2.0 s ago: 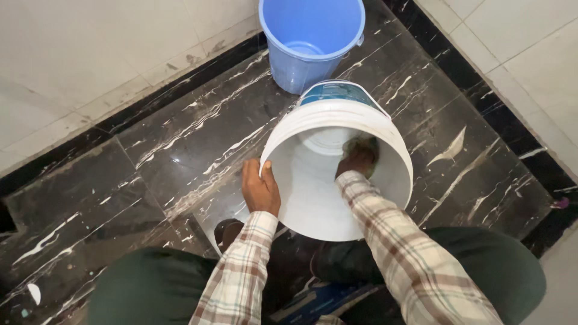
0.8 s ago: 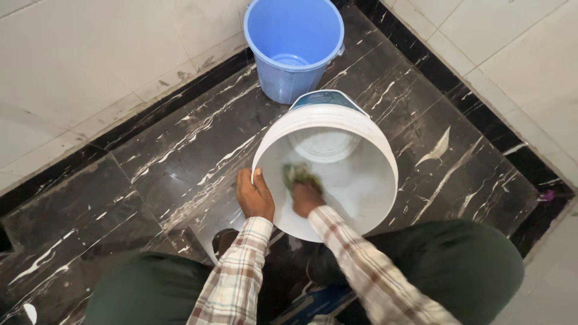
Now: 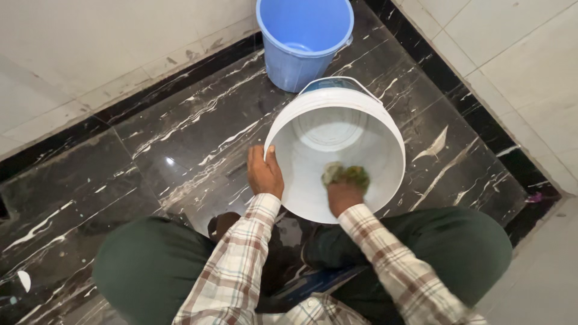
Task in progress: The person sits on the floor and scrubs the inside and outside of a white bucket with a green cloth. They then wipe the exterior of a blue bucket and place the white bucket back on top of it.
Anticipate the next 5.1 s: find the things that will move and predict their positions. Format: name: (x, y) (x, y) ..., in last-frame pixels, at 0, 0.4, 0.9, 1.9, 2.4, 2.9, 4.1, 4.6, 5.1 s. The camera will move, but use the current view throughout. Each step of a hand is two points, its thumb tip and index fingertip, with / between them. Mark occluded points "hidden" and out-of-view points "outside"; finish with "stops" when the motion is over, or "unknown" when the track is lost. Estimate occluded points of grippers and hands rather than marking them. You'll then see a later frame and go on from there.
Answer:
white bucket with blue label: (334, 153) (330, 149) (332, 148) (318, 148) (324, 149) (303, 162) (313, 158) (316, 155) (313, 153)
green cloth: (345, 175) (317, 190) (291, 175) (304, 187) (306, 191) (309, 198) (316, 168) (291, 179) (269, 181)
left hand: (270, 148)/(267, 155) (266, 147)/(264, 155) (265, 150)/(265, 157) (252, 161)/(253, 167) (264, 154)/(253, 143) (269, 129)/(260, 116) (275, 132)/(264, 124) stops
right hand: (333, 197)/(331, 194) (317, 213)/(310, 202) (290, 206)/(283, 186) (311, 213)/(293, 197) (320, 217)/(299, 203) (319, 214)/(306, 210) (315, 189)/(315, 184) (297, 198)/(290, 191) (279, 197)/(272, 185)

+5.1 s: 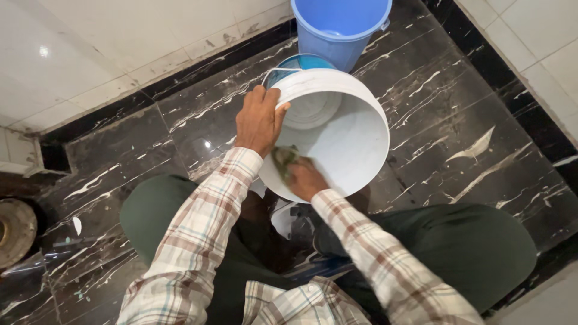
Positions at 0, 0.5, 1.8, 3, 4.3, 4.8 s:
white bucket with blue label: (323, 129) (330, 127) (329, 122) (330, 128) (325, 130) (335, 152)
green cloth: (285, 160) (280, 149) (319, 86) (352, 117) (324, 158) (295, 176)
left hand: (288, 106)/(279, 96) (283, 98)/(275, 90) (280, 96)/(274, 90) (288, 105)/(281, 98) (271, 122)/(267, 100) (264, 128)/(268, 113)
right hand: (293, 177)/(288, 165) (276, 157)/(275, 145) (330, 87)/(326, 72) (375, 121)/(370, 100) (305, 176)/(319, 155) (270, 192)/(292, 174)

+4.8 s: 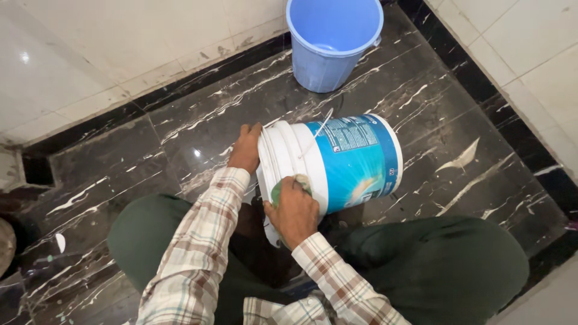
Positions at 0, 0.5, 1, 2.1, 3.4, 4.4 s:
white bucket with blue label: (327, 164) (327, 167) (324, 167) (323, 160) (323, 156) (319, 155)
green cloth: (289, 189) (297, 220) (331, 156) (310, 156) (315, 142) (377, 149)
left hand: (257, 142)/(260, 127) (260, 130)/(250, 124) (276, 142)/(253, 120) (264, 131)/(260, 125) (268, 137)/(266, 136) (269, 137)/(266, 137)
right hand: (265, 205)/(287, 187) (281, 198)/(290, 187) (335, 141)/(339, 143) (313, 147)/(310, 139) (294, 167)/(302, 141) (352, 144)/(366, 130)

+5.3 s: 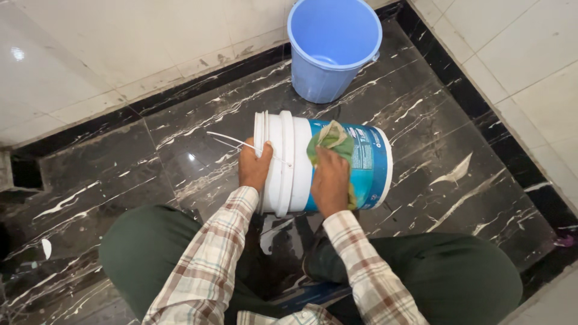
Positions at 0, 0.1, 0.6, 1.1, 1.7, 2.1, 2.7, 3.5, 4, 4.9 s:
green cloth: (331, 152) (327, 159) (324, 140) (366, 142) (381, 149) (324, 146) (316, 146) (320, 146) (320, 146) (325, 146)
right hand: (318, 165)/(319, 145) (329, 153)/(333, 136) (314, 147)/(333, 127) (351, 148)/(365, 135) (366, 154)/(382, 142) (324, 165)/(333, 146) (317, 160)/(325, 143) (381, 220)/(374, 206) (340, 197)/(335, 186) (318, 169)/(328, 147)

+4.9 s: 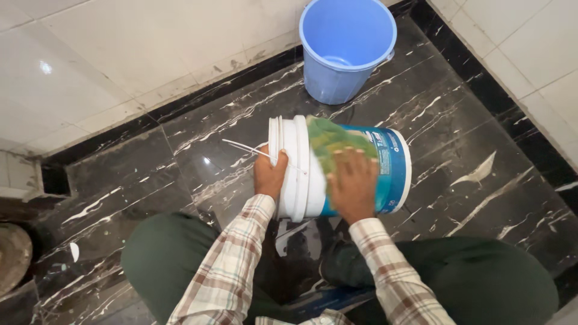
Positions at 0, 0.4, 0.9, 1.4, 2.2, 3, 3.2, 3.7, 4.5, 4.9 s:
green cloth: (340, 150) (339, 145) (346, 136) (358, 138) (338, 141) (355, 151) (381, 142) (359, 154) (383, 142) (348, 131)
right hand: (333, 173)/(343, 150) (320, 161)/(324, 142) (327, 144)/(334, 129) (335, 135)/(343, 123) (318, 156)/(323, 137) (344, 166)/(349, 147) (359, 139)/(370, 130) (346, 170)/(354, 152) (360, 137)/(372, 131) (338, 132)/(343, 128)

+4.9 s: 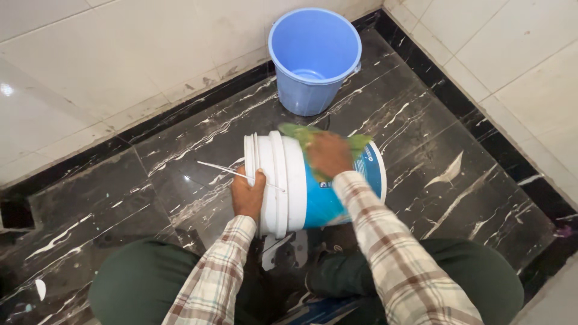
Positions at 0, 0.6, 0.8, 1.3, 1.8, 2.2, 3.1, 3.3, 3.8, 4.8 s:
green cloth: (322, 144) (318, 153) (371, 159) (345, 161) (318, 164) (334, 164) (360, 167) (366, 169) (380, 169) (332, 168)
right hand: (312, 146)/(317, 141) (305, 171)/(306, 154) (350, 158)/(362, 146) (335, 172)/(344, 155) (304, 190)/(310, 168) (311, 181)/(321, 161) (343, 176)/(357, 159) (340, 173)/(358, 158) (360, 170)/(378, 158) (322, 185)/(331, 164)

